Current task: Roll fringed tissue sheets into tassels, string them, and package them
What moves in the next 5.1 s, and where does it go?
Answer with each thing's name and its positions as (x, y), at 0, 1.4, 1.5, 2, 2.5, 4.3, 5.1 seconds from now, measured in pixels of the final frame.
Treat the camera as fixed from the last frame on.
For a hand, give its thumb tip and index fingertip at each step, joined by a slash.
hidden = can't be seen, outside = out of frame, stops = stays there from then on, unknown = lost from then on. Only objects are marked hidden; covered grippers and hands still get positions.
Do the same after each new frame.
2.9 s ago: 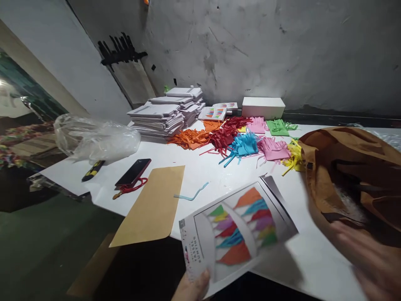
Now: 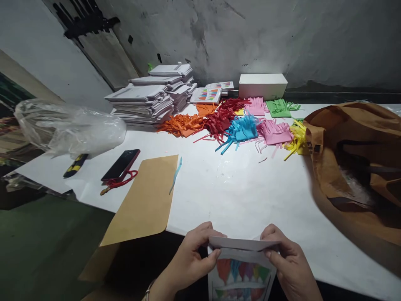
printed tassel garland package: (241, 278) (275, 251) (272, 235) (275, 224) (269, 220) (284, 211) (337, 225)
left hand: (222, 251)/(227, 248) (251, 211)/(258, 202) (250, 193)/(257, 183) (258, 180)/(262, 174) (251, 177)/(257, 172) (250, 172)/(267, 166) (325, 194)/(346, 194)
right hand: (265, 249)/(264, 258) (317, 207)/(314, 203) (313, 200)/(307, 186) (296, 184)/(273, 165) (283, 180)/(259, 166) (348, 187)/(303, 174) (345, 182)/(302, 175)

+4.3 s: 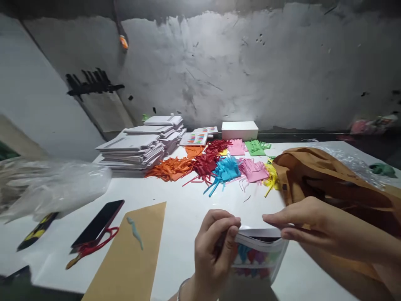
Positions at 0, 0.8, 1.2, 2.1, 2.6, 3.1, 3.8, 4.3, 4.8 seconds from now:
printed tassel garland package: (253, 261) (282, 266) (283, 270) (283, 274) (284, 276) (267, 274) outside outside outside
tan sticker backing sheet: (130, 255) (130, 255) (130, 255) (130, 255) (130, 255) (130, 255) (130, 255) (130, 255) (98, 287)
left hand: (231, 228)/(241, 222) (274, 243)/(285, 241) (272, 244)/(285, 240) (278, 255)/(290, 250) (273, 251)/(287, 255) (251, 235)/(261, 228) (166, 296)/(178, 292) outside outside
right hand: (280, 238)/(263, 226) (284, 232)/(265, 226) (285, 240)/(265, 231) (295, 242)/(278, 240) (295, 243)/(280, 242) (290, 250)/(282, 244) unknown

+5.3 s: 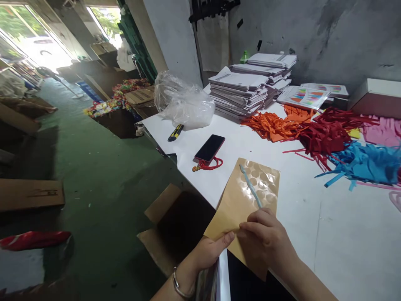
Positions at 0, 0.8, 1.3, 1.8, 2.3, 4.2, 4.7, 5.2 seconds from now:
printed tassel garland package: (215, 280) (218, 280) (221, 277) (233, 276) (279, 297) (272, 180) (307, 76) (307, 76)
tan sticker backing sheet: (246, 213) (250, 217) (252, 215) (252, 196) stops
left hand: (232, 232)/(239, 225) (236, 235)/(241, 226) (238, 232)/(243, 226) (244, 274)/(238, 261) outside outside/(348, 170) (368, 164)/(360, 160) (363, 174)/(369, 170)
right hand: (246, 227)/(240, 227) (251, 227)/(244, 231) (255, 231)/(252, 243) outside/(283, 261) unknown

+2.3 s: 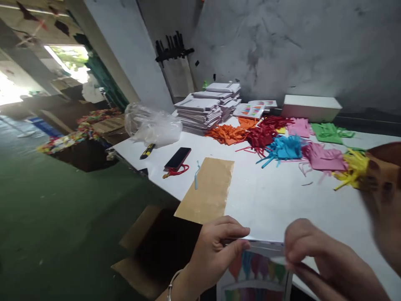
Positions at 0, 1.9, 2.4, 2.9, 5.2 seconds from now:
printed tassel garland package: (256, 276) (242, 179) (250, 96) stops
brown fabric bag: (385, 188) (385, 188) (385, 188) (385, 188) outside
left hand: (251, 242)/(253, 236) (253, 154)/(247, 151) (277, 148)/(275, 147) (283, 156)/(286, 152) (370, 183)/(375, 176)

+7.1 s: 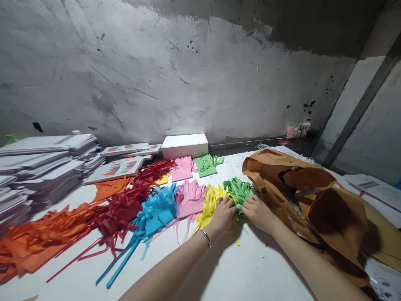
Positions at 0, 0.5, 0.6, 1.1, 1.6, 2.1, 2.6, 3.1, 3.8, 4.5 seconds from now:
green fringed tissue sheet: hidden hidden hidden hidden hidden (243, 196) (242, 196) (245, 199) (248, 200) (307, 226)
left hand: (238, 211)/(238, 216) (238, 211)/(238, 215) (238, 211)/(238, 215) (235, 209)/(236, 211) (242, 207)/(240, 209) (240, 204)/(238, 201) (240, 202)/(237, 199) (240, 201)/(237, 198) (236, 203)/(235, 204) (241, 201)/(240, 197)
right hand: (244, 211)/(243, 215) (243, 212)/(246, 211) (240, 212)/(243, 212) (241, 207)/(245, 207) (241, 207)/(245, 207) (243, 210)/(248, 214) (246, 209)/(243, 212) (258, 211)/(253, 214) (260, 204)/(261, 211) (350, 250)/(342, 254)

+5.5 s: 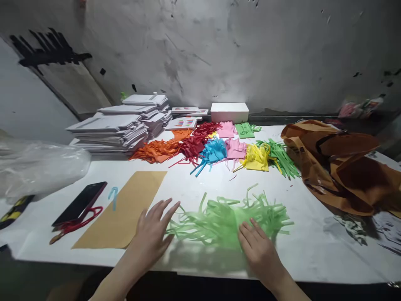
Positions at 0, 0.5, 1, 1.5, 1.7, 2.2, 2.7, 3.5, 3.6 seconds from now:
green fringed tissue sheet: (231, 221) (229, 232) (233, 231) (229, 229) (231, 227) (230, 231) (228, 230) (230, 233) (230, 233)
left hand: (164, 230)/(180, 211) (218, 252)/(229, 247) (220, 223)/(219, 229) (217, 218)/(220, 219) (224, 232)/(228, 234) (217, 225)/(215, 233) (219, 224)/(218, 225) (217, 228)/(216, 233) (216, 228)/(217, 232)
right hand: (250, 240)/(238, 235) (245, 256)/(236, 246) (243, 224)/(245, 232) (239, 234)/(233, 233) (238, 235)/(231, 234) (243, 224)/(244, 232) (233, 228)/(230, 235) (243, 225)/(244, 230) (242, 225)/(239, 227)

